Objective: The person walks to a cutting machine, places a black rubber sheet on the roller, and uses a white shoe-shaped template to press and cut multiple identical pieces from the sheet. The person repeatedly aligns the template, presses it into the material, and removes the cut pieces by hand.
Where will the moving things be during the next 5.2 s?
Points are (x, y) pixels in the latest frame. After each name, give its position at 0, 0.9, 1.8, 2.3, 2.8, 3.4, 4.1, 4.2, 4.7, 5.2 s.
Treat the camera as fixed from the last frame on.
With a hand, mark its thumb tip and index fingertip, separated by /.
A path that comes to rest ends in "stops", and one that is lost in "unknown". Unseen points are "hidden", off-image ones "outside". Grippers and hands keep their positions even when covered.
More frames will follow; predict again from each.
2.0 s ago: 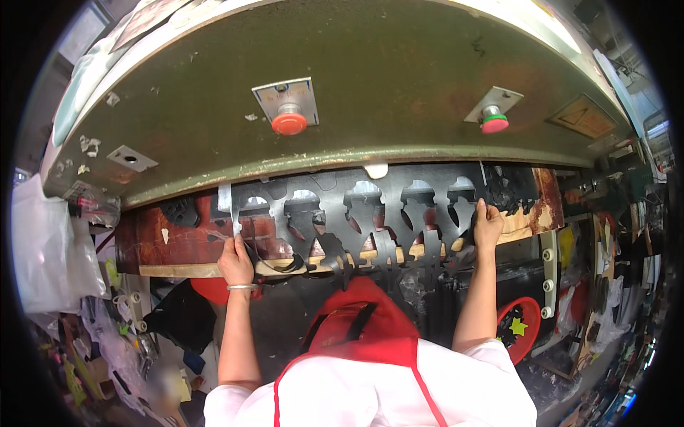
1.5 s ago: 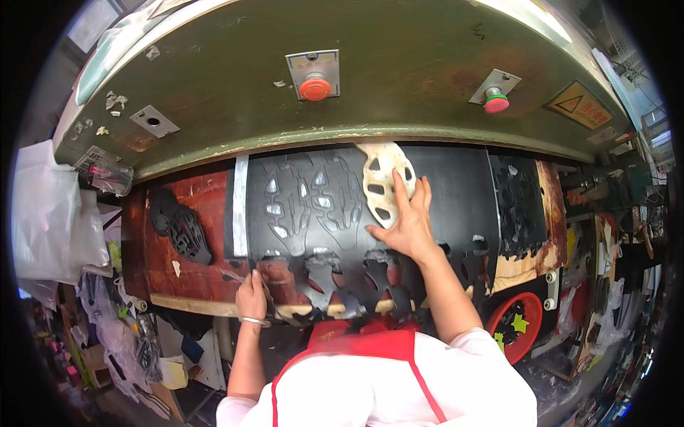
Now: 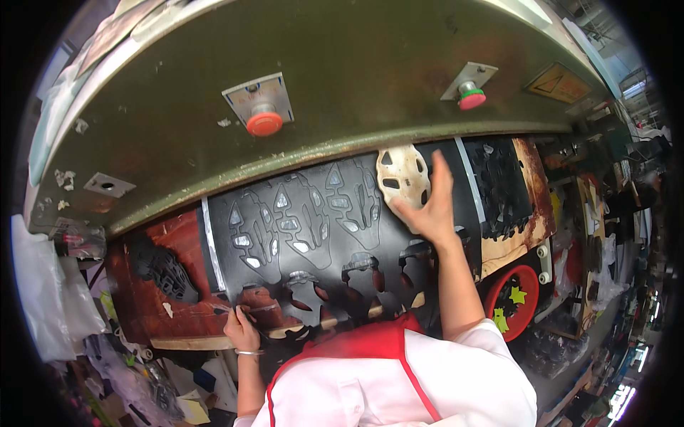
white shoe-shaped cutting die: (403, 174) (387, 152) (406, 214) (526, 250) (517, 260) (512, 260) (438, 192) (438, 186) (430, 152) (434, 169)
black rubber sheet: (342, 224) (337, 195) (342, 247) (348, 246) (376, 259) (376, 259) (351, 235) (346, 233) (328, 211) (335, 188)
red-brown wooden sliding cutting board: (331, 240) (327, 214) (335, 255) (341, 244) (341, 244) (341, 244) (341, 244) (339, 242) (330, 229) (329, 223)
left hand: (237, 310)/(246, 312) (211, 243)/(216, 249) (242, 349)/(255, 357) (243, 351)/(257, 357) (244, 304)/(237, 291) (394, 305)/(401, 288) (238, 321)/(236, 311) (220, 319)/(216, 309) (221, 270)/(220, 273) (210, 241)/(209, 248)
right hand: (399, 198)/(440, 152) (451, 176)/(456, 182) (410, 279)/(437, 219) (538, 289)/(530, 253) (534, 283)/(518, 256) (517, 284)/(510, 265) (436, 246)/(453, 215) (433, 232)/(451, 202) (439, 98)/(500, 84) (455, 152)/(490, 139)

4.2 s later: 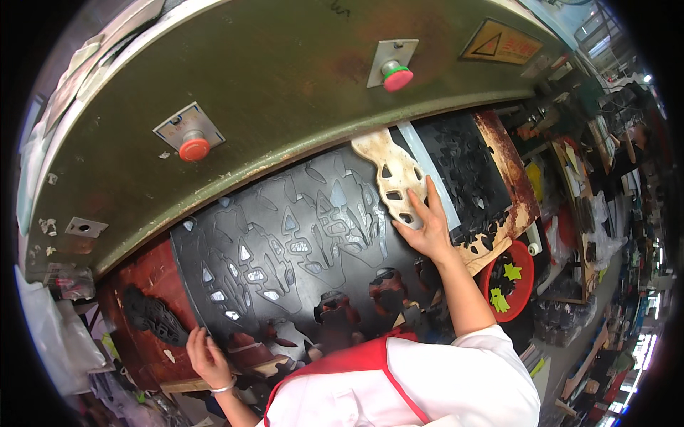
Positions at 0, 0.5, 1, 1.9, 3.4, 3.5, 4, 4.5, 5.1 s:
white shoe-shaped cutting die: (395, 176) (368, 142) (380, 159) (395, 183) (500, 235) stops
black rubber sheet: (312, 240) (295, 221) (287, 197) (295, 246) (363, 259) (360, 264) (359, 282) (340, 277) (327, 288)
red-brown wooden sliding cutting board: (315, 251) (307, 240) (303, 233) (315, 244) (309, 230) stops
bunch of black cut rubber pieces: hidden hidden hidden hidden (415, 249) (421, 255) (408, 265) (322, 243) (325, 303)
left hand: (207, 341)/(201, 332) (203, 295)/(204, 298) (187, 268)/(188, 275) (212, 342)/(210, 333) (419, 272)/(421, 270) (420, 261)/(420, 263) (373, 291)/(396, 276) (228, 231)/(245, 217) (366, 351)/(369, 344)
right hand: (398, 224)/(410, 190) (366, 87)/(429, 57) (405, 138)/(439, 118) (400, 237)/(416, 188) (424, 284)/(423, 293) (425, 283)/(421, 292) (413, 318)/(406, 317) (411, 319)/(411, 311) (375, 332)/(374, 334)

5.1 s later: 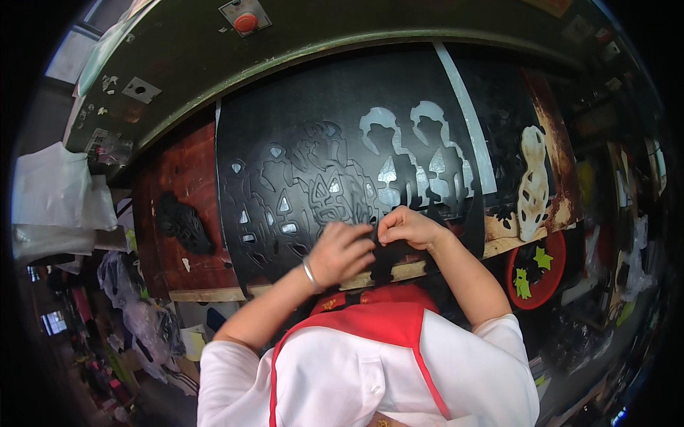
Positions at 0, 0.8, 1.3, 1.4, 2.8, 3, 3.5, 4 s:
black rubber sheet: (342, 171) (340, 181) (331, 180) (331, 178) (337, 177) (330, 180) (312, 185) (302, 180)
bunch of black cut rubber pieces: (337, 187) (173, 54) (297, 192) (295, 193) (146, 102) (157, 131) (250, 197) (247, 190)
left hand: (366, 255)/(371, 244) (120, 19)/(133, 11) (332, 275)/(330, 258) (333, 274)/(330, 255) (63, 120)/(84, 101) (152, 163)/(154, 153) (246, 234)/(250, 227) (242, 213)/(253, 209)
right hand: (381, 239)/(380, 242) (362, 267)/(365, 253) (347, 247)/(348, 255) (352, 244)/(351, 252) (313, 247)/(323, 249) (299, 261)/(302, 257) (294, 276)/(297, 272) (241, 239)/(270, 231)

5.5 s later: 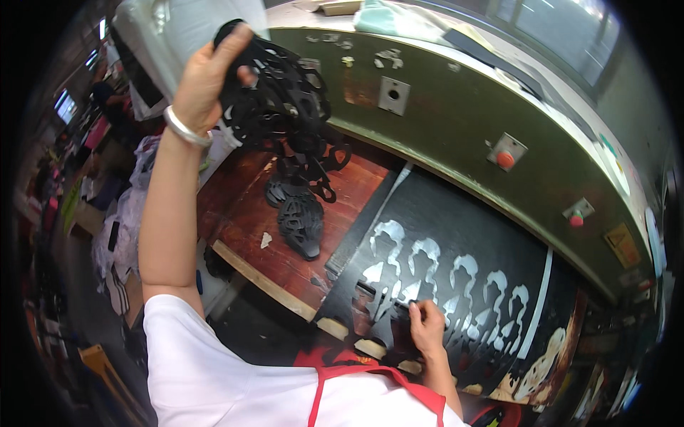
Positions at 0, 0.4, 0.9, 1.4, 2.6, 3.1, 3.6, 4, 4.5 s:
white shoe-shaped cutting die: (543, 364) (543, 364) (543, 364) (543, 364) (531, 366) (543, 365) (421, 236) (416, 232) (407, 221)
black rubber sheet: (449, 272) (443, 269) (448, 278) (450, 285) (454, 267) (452, 275) (456, 269) (462, 267) (462, 239)
red-brown wooden sliding cutting board: (411, 262) (411, 262) (411, 262) (411, 262) (411, 262) (411, 262) (411, 262) (411, 262) (430, 260)
bunch of black cut rubber pieces: (278, 107) (260, 114) (297, 203) stops
left hand: (244, 32)/(250, 45) (259, 98)/(250, 99) (318, 275)/(318, 252) (322, 300)/(314, 299) (355, 227)/(347, 213) (363, 246)/(358, 232) (376, 257)/(372, 241) (383, 237)/(383, 221) (388, 221)/(379, 224)
right hand: (412, 308)/(418, 313) (460, 321)/(458, 329) (504, 340)/(500, 349) (509, 371)/(503, 375) (542, 395)/(547, 373) (548, 382)/(549, 363) (409, 272)/(437, 243) (435, 244)/(465, 227) (556, 218)/(583, 237)

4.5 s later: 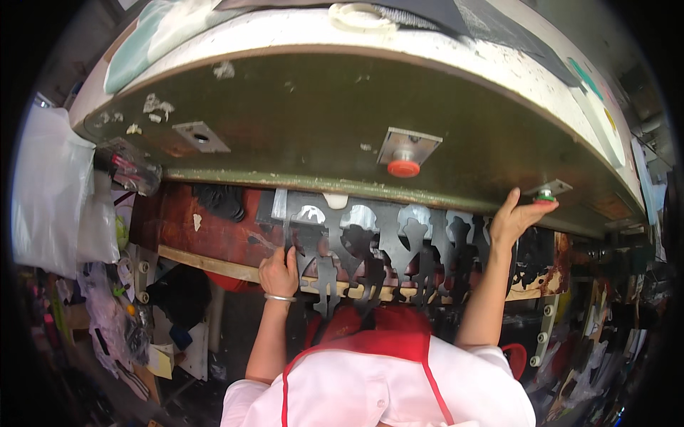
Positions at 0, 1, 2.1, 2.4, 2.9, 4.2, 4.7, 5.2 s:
white shoe-shaped cutting die: (336, 200) (336, 200) (378, 249) (378, 240) hidden (377, 255) (424, 277) (440, 273)
black rubber sheet: (390, 235) (381, 266) (382, 282) (385, 272) (383, 237) (386, 280) stops
red-brown wooden sliding cutting board: (369, 246) (356, 262) (343, 287) (355, 281) (367, 244) (356, 290) stops
left hand: (292, 250)/(285, 254) (277, 291)/(274, 284) (326, 313)/(321, 293) (281, 293)/(278, 282) (281, 241)/(274, 254) (283, 341)/(279, 344) (282, 349)/(278, 351) (281, 340)/(278, 344)
right hand: (514, 186)/(555, 205) (407, 237)/(430, 211) (364, 308)/(390, 277) (430, 248)/(472, 223) (513, 189)/(555, 206) (366, 310)/(401, 263) (419, 337)/(451, 291) (426, 330)/(457, 298)

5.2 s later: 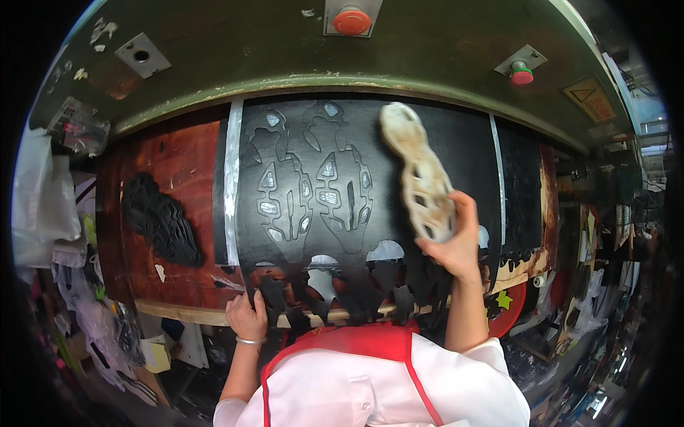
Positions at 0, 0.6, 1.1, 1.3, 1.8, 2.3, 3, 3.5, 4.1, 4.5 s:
white shoe-shaped cutting die: (420, 173) (391, 122) (391, 122) (391, 122) (391, 122) (415, 166) (449, 169) (450, 105) stops
black rubber sheet: (366, 203) (357, 175) (349, 160) (365, 144) (359, 172) (362, 201) (362, 196) (353, 182) (355, 153) (365, 146)
red-brown wooden sliding cutting board: (337, 213) (337, 185) (346, 164) (349, 166) (354, 183) (356, 210) (356, 210) (351, 185) (360, 152) (356, 164)
left hand: (258, 291)/(256, 297) (244, 230)/(240, 241) (232, 178)/(226, 193) (231, 178)/(227, 194) (235, 229)/(231, 242) (246, 295)/(250, 302) (246, 296)/(249, 302) (235, 239)/(237, 250) (228, 165)/(225, 179) (226, 181)/(229, 193)
right hand: (419, 239)/(446, 196) (442, 103)/(499, 94) (472, 101)/(525, 104) (487, 151)/(490, 157) (464, 173)/(486, 158) (419, 225)/(445, 173) (438, 226)/(467, 194) (460, 125)/(503, 109) (481, 119)/(519, 120) (484, 172)/(480, 176)

